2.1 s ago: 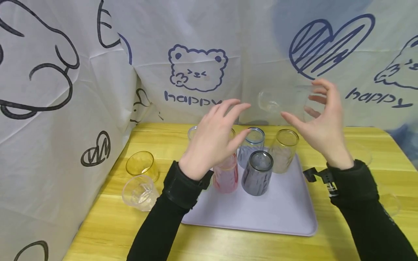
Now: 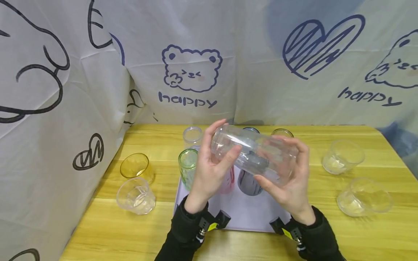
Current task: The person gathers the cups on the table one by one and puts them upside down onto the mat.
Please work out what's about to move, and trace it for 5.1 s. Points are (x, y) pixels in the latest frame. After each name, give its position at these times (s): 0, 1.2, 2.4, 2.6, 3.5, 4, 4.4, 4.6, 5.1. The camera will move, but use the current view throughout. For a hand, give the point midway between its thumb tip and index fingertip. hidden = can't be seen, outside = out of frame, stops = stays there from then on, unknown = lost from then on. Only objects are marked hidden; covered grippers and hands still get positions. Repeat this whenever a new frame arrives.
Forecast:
tall clear glass: (255, 154) (257, 170) (261, 174) (261, 175) (286, 168) (299, 173) (291, 170) (288, 172) (284, 174)
left hand: (230, 132) (248, 153) (261, 160) (262, 160) (256, 152) (255, 160) (252, 164) stops
right hand: (263, 155) (270, 160) (251, 172) (252, 171) (276, 162) (286, 166) (280, 164) (278, 166) (277, 169)

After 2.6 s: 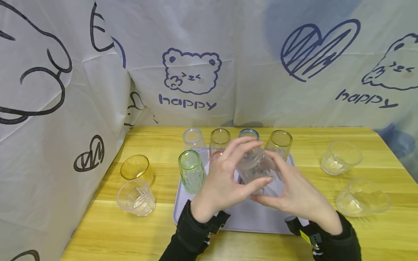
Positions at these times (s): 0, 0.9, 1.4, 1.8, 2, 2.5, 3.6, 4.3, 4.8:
tall clear glass: (259, 171) (284, 166) (297, 172) (289, 170) (286, 172) (283, 174) stops
left hand: (261, 161) (255, 152) (254, 161) (252, 165) (251, 165) (251, 166) (245, 163) stops
right hand: (251, 172) (275, 163) (285, 166) (279, 165) (277, 167) (276, 170) (280, 173) (281, 168) (287, 161)

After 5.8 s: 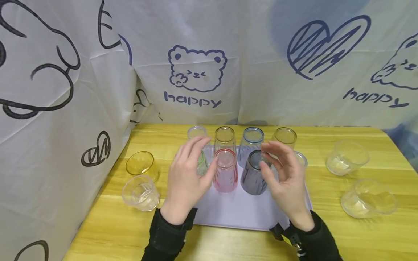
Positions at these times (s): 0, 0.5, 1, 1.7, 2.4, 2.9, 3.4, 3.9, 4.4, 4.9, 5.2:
short clear faceted glass: (141, 193) (141, 193) (141, 193) (140, 194) (141, 193) (141, 196) (149, 202) (165, 207) (182, 209) (192, 207) (195, 205)
left hand: (212, 148) (154, 166) (135, 181) (145, 185) (146, 185) (148, 188) (155, 193) (168, 199) (184, 201) (193, 198) (194, 196)
right hand: (260, 154) (206, 171) (172, 187) (168, 192) (168, 194) (176, 194) (185, 193) (193, 192) (196, 188) (199, 186) (200, 186)

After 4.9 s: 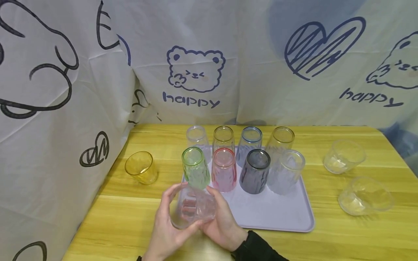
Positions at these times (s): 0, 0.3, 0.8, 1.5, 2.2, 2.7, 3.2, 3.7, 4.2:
short clear faceted glass: (192, 207) (194, 204) (197, 202) (203, 197) (194, 200) stops
left hand: (193, 198) (193, 196) (189, 195) (165, 180) (163, 180) (164, 181) (167, 185) (183, 190) (183, 189)
right hand: (198, 186) (199, 186) (204, 183) (205, 180) (186, 192) (183, 196) (181, 196) (195, 196) (194, 195)

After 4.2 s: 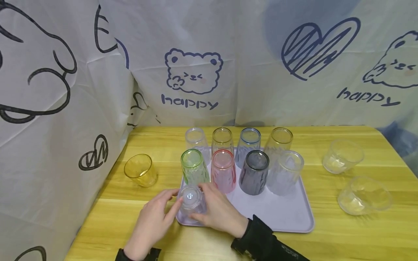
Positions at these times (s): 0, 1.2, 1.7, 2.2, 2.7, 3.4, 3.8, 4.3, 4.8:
left hand: (182, 191) (176, 187) (152, 169) (143, 157) (145, 156) (151, 157) (153, 165) (156, 168) (153, 166)
right hand: (194, 197) (191, 194) (179, 178) (168, 172) (161, 171) (160, 171) (162, 172) (167, 174) (172, 175)

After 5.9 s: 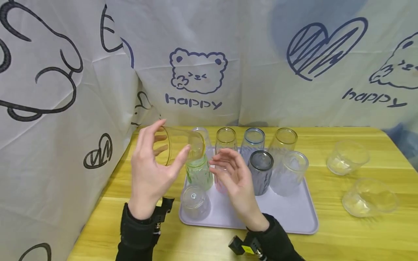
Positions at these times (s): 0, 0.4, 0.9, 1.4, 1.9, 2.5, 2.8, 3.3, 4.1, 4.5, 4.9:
short amber glass: (180, 146) (198, 150) (214, 155) (225, 160) (229, 162) (228, 163) (229, 163) (230, 165) (224, 175) (222, 180) (225, 191)
left hand: (178, 134) (192, 138) (208, 144) (221, 149) (225, 152) (223, 152) (220, 152) (214, 153) (207, 156) (202, 169) (197, 181)
right hand: (215, 159) (229, 150) (233, 146) (233, 146) (234, 147) (234, 149) (234, 150) (231, 153) (219, 165) (216, 172) (216, 182)

